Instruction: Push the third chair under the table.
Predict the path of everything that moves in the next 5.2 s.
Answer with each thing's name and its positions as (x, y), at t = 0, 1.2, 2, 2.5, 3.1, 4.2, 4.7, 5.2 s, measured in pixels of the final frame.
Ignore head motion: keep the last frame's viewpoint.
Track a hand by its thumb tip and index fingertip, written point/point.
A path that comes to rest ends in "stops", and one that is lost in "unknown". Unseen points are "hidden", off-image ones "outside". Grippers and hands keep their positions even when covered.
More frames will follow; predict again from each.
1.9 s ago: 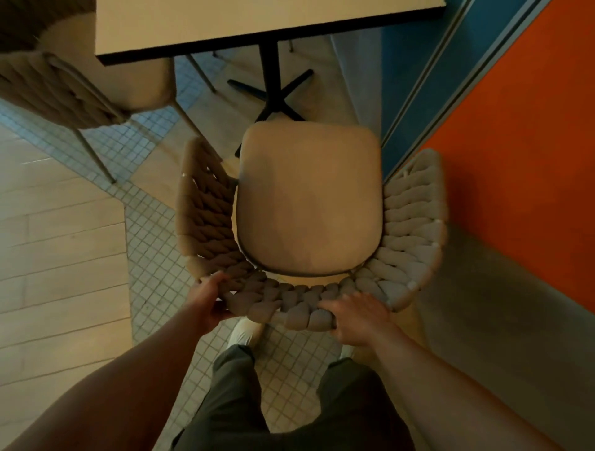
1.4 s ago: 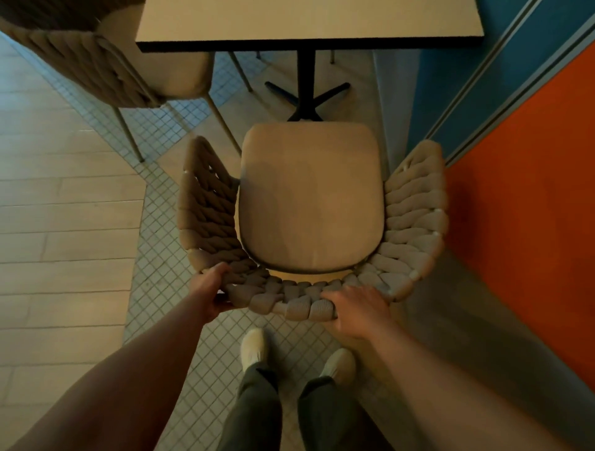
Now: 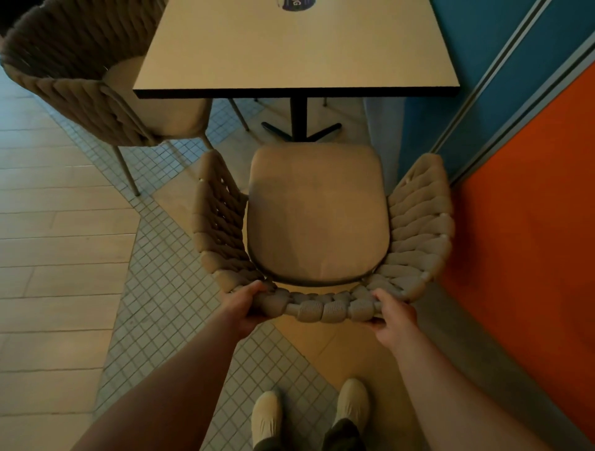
beige woven-back chair: (321, 237) (338, 195) (341, 207) (343, 233) (342, 234) (339, 198) (341, 203) (335, 207)
left hand: (269, 288)/(264, 283) (303, 221)/(289, 223) (302, 244)/(290, 245) (303, 285)/(279, 281) (312, 291)/(295, 287) (302, 233)/(285, 233) (305, 240)/(285, 241) (310, 243)/(295, 245)
right hand: (365, 295)/(371, 295) (389, 226)/(391, 231) (399, 242)/(398, 248) (410, 285)/(415, 287) (404, 287)/(414, 287) (386, 239)/(392, 240) (392, 245)/(396, 247) (403, 250)/(406, 253)

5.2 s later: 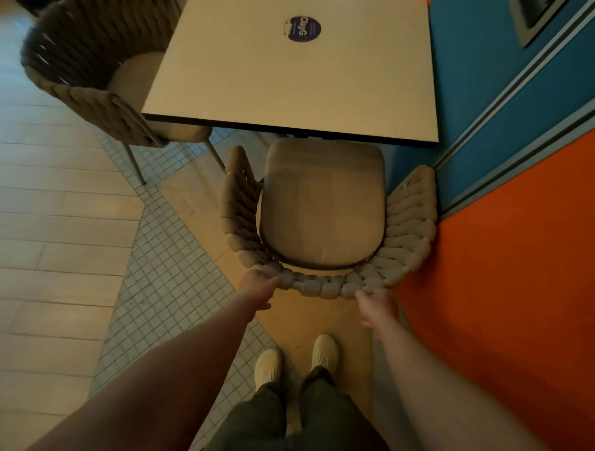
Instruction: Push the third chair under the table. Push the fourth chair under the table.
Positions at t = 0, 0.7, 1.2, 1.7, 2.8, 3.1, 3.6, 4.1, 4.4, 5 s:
beige woven-back chair: (116, 84) (116, 84) (116, 84) (116, 84) (116, 84) (116, 84) (116, 84) (119, 68) (128, 74) (148, 79)
left hand: (280, 280)/(269, 277) (207, 319)/(205, 302) (28, 296)/(42, 274) outside outside outside (30, 10)/(41, 20) (62, 20)/(78, 29) (76, 29)/(90, 36) (96, 39)/(113, 46)
right hand: (358, 293)/(364, 293) (251, 303)/(265, 301) (109, 295)/(135, 278) (35, 219)/(71, 215) outside outside (12, 38)/(19, 55) (39, 48)/(41, 57) (48, 56)/(51, 64) (74, 71)/(76, 79)

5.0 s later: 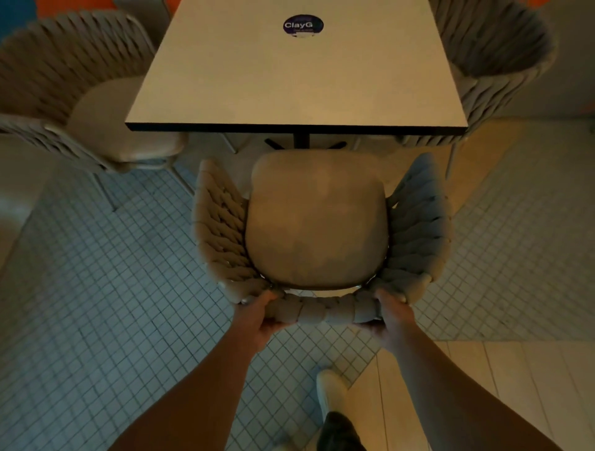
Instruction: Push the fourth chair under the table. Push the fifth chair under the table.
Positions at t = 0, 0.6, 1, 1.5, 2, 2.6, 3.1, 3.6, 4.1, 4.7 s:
left hand: (279, 297)/(273, 285) (269, 309)/(263, 301) (274, 312)/(266, 300) (268, 295)/(260, 284) (278, 301)/(256, 294) (275, 298)/(255, 295) (272, 359)/(262, 330) outside/(217, 449) outside/(156, 426) outside
right hand: (369, 295)/(375, 296) (365, 307)/(372, 305) (367, 310)/(373, 310) (363, 297)/(370, 297) (361, 303)/(366, 304) (360, 298)/(369, 303) (356, 328)/(356, 329) outside/(289, 414) (208, 412)/(231, 365) outside/(49, 274)

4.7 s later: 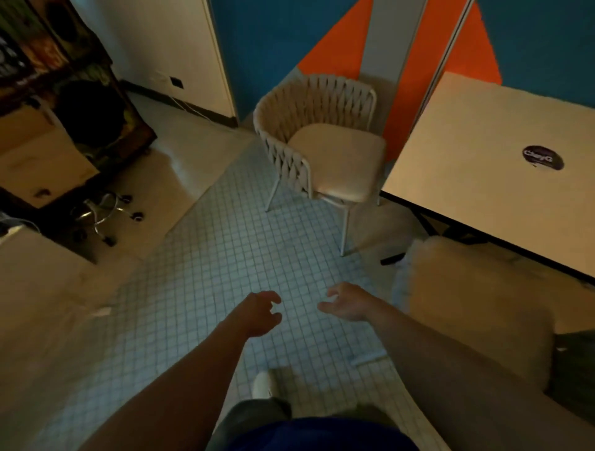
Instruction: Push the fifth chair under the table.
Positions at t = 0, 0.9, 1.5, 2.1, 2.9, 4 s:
beige woven-back chair: (324, 147) (324, 147) (324, 147) (324, 147) (314, 143) (355, 157)
left hand: (282, 316)/(280, 302) (181, 128)/(184, 129) (207, 80)/(214, 82) (257, 79)/(267, 83) (274, 86)/(291, 96) (314, 93)/(331, 109)
right hand: (315, 304)/(329, 292) (210, 128)/(227, 138) (220, 93)/(234, 109) (253, 89)/(267, 103) (267, 93)/(268, 111) (308, 107)/(308, 125)

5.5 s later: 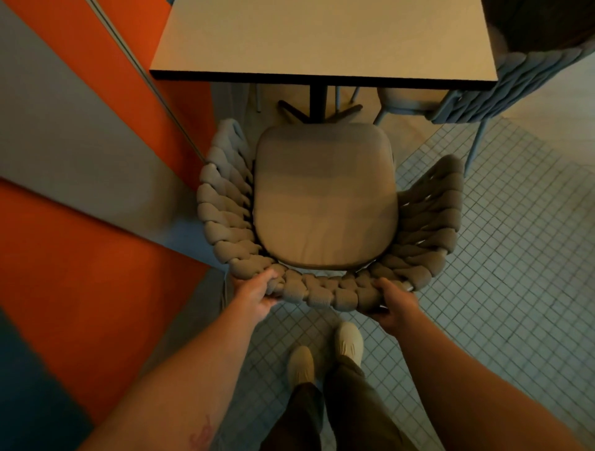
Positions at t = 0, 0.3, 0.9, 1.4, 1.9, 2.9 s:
beige woven-back chair: (326, 216) (328, 205) (330, 198) (332, 203) (331, 195) (332, 197)
left hand: (280, 275)/(269, 267) (285, 258)/(271, 251) (286, 248)/(275, 242) (260, 236)/(240, 229) (267, 234)/(250, 226) (278, 240)/(265, 238)
right hand: (372, 282)/(384, 285) (375, 264)/(386, 265) (378, 254)/(387, 257) (380, 263)/(387, 265) (391, 246)/(397, 246) (392, 245)/(398, 254)

